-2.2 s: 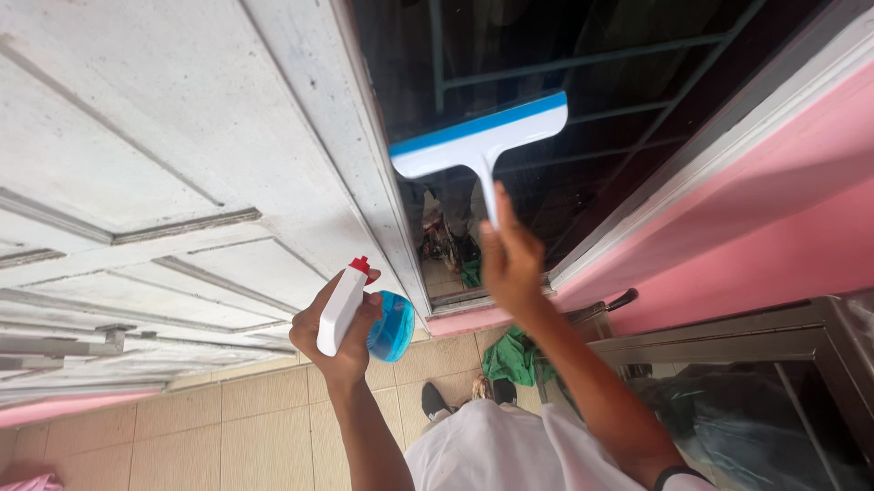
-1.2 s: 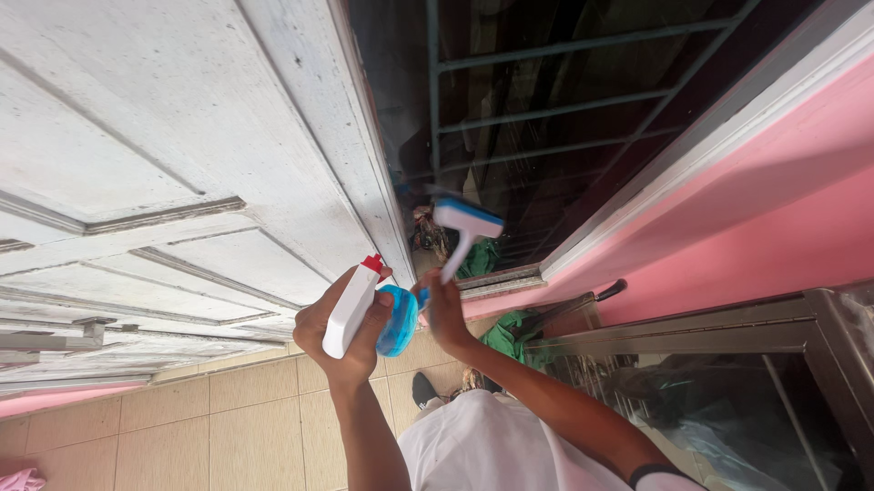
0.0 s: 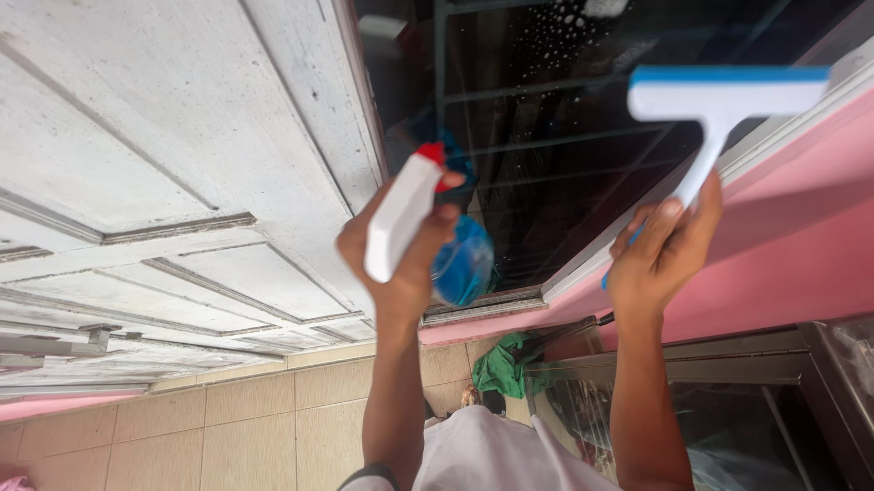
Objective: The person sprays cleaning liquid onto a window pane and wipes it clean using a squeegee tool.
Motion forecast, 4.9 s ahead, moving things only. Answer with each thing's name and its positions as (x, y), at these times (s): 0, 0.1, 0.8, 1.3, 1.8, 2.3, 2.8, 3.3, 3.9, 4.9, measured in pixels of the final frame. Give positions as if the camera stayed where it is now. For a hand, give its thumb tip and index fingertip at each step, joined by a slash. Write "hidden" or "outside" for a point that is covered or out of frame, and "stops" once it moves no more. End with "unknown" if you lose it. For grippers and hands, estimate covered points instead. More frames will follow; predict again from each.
spray bottle with blue liquid: (437, 239) (408, 254) (368, 294) (330, 319) (342, 320) (333, 324) (335, 325) (327, 333) (335, 332) (334, 340)
white and blue squeegee: (717, 125) (764, 68) (749, 105) (476, 205) (616, 224) (472, 245) (615, 237) (488, 267) (556, 177) (512, 192)
left hand: (441, 215)/(429, 162) (411, 227)/(394, 180) (371, 269)/(353, 238) (329, 296)/(307, 270) (341, 299)/(327, 275) (333, 304)/(314, 284) (334, 303)/(319, 281) (326, 321)/(315, 295) (335, 313)/(320, 291) (328, 321)/(315, 298)
right hand: (674, 200)/(704, 163) (702, 153)/(749, 119) (719, 164)/(758, 134) (468, 255)/(484, 223) (588, 250)/(612, 233) (452, 279)/(470, 249) (608, 272)/(621, 252) (484, 268)/(470, 264) (556, 222)/(577, 192) (515, 228)/(533, 199)

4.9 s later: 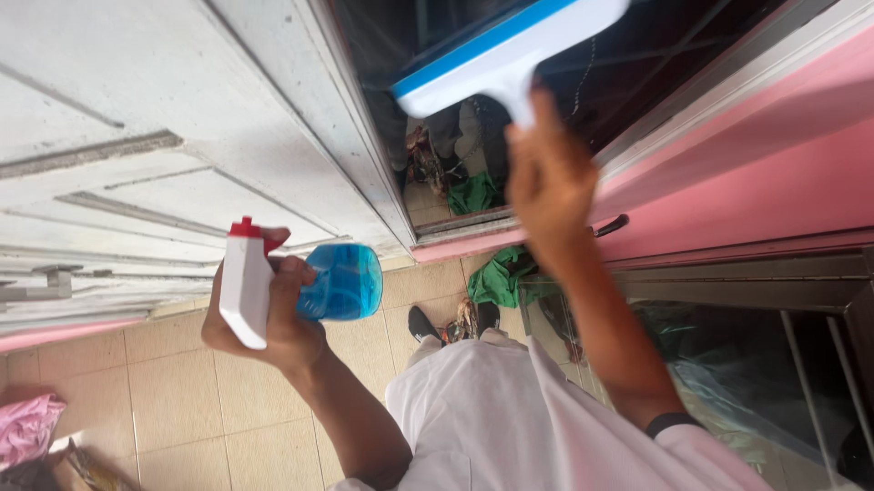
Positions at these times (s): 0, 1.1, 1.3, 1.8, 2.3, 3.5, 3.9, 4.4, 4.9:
spray bottle with blue liquid: (296, 284) (282, 296) (294, 293) (298, 288) (315, 275) (296, 289) (310, 279) (331, 270) (325, 272)
white and blue squeegee: (512, 86) (626, 50) (737, 24) (662, 142) (562, 159) (765, 179) outside (557, 181) (559, 94)
left hand: (286, 262)/(267, 234) (278, 265)/(256, 245) (289, 264)/(268, 241) (292, 257)/(269, 236) (312, 244)/(290, 221) (292, 260)/(271, 237) (307, 250)/(287, 228) (329, 241)/(306, 215) (322, 248)/(304, 221)
right hand: (515, 137)/(540, 95) (649, 45)/(619, 62) outside outside (556, 169)/(554, 151) outside outside/(704, 14) (573, 175)/(539, 180) (580, 75)/(522, 118)

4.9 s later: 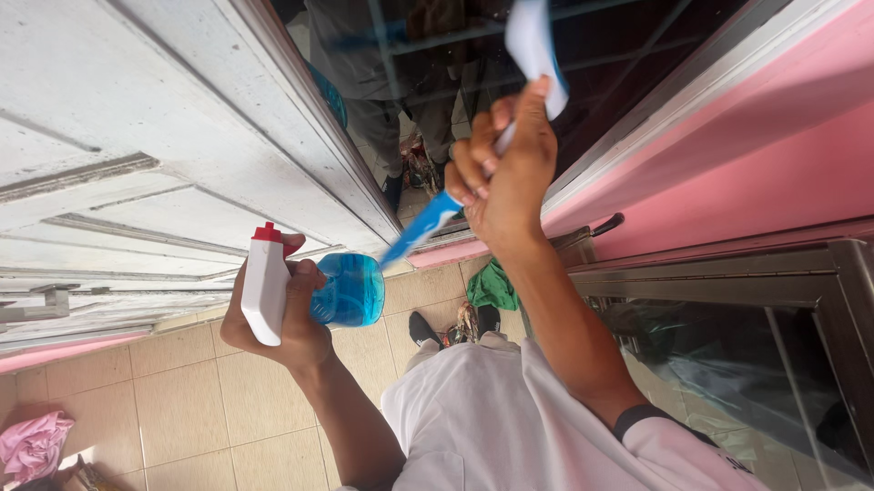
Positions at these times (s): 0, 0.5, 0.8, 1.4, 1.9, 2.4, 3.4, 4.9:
spray bottle with blue liquid: (307, 288) (314, 281) (324, 276) (440, 285) (475, 272) (456, 284) (447, 299) (442, 288)
white and blue squeegee: (522, 112) (742, 55) (603, 137) (655, 107) (603, 92) (697, 35) (547, 175) (547, 131)
left hand: (304, 265)/(286, 240) (310, 260)/(293, 233) (319, 254)/(299, 224) (477, 273)/(448, 217) (508, 260)/(483, 213) (478, 268)/(466, 232) (470, 281)/(456, 245) (465, 271)/(452, 237)
right hand: (540, 93)/(489, 135) (712, 44)/(713, 112) (635, 116)/(601, 157) (732, 72)/(642, 140) (511, 202)/(511, 196) (629, 119)/(637, 98) (534, 226)/(534, 230) (538, 199)/(525, 210)

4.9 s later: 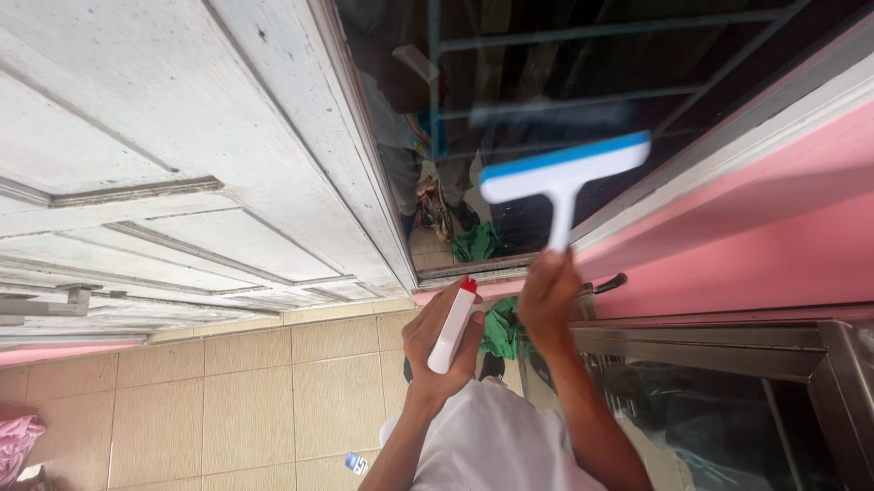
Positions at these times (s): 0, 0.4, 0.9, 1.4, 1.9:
spray bottle with blue liquid: (453, 329) (452, 336) (441, 339) (431, 355) (434, 359)
white and blue squeegee: (564, 191) (535, 94) (564, 92) (508, 173) (564, 92)
left hand: (477, 315)/(468, 281) (476, 321)/(466, 288) (463, 328)/(452, 292) (457, 337)/(446, 303) (457, 349)/(447, 313)
right hand: (551, 252)/(537, 261) (511, 182)/(515, 182) (533, 194)/(531, 202) (492, 232)/(496, 236) (539, 198)/(530, 206)

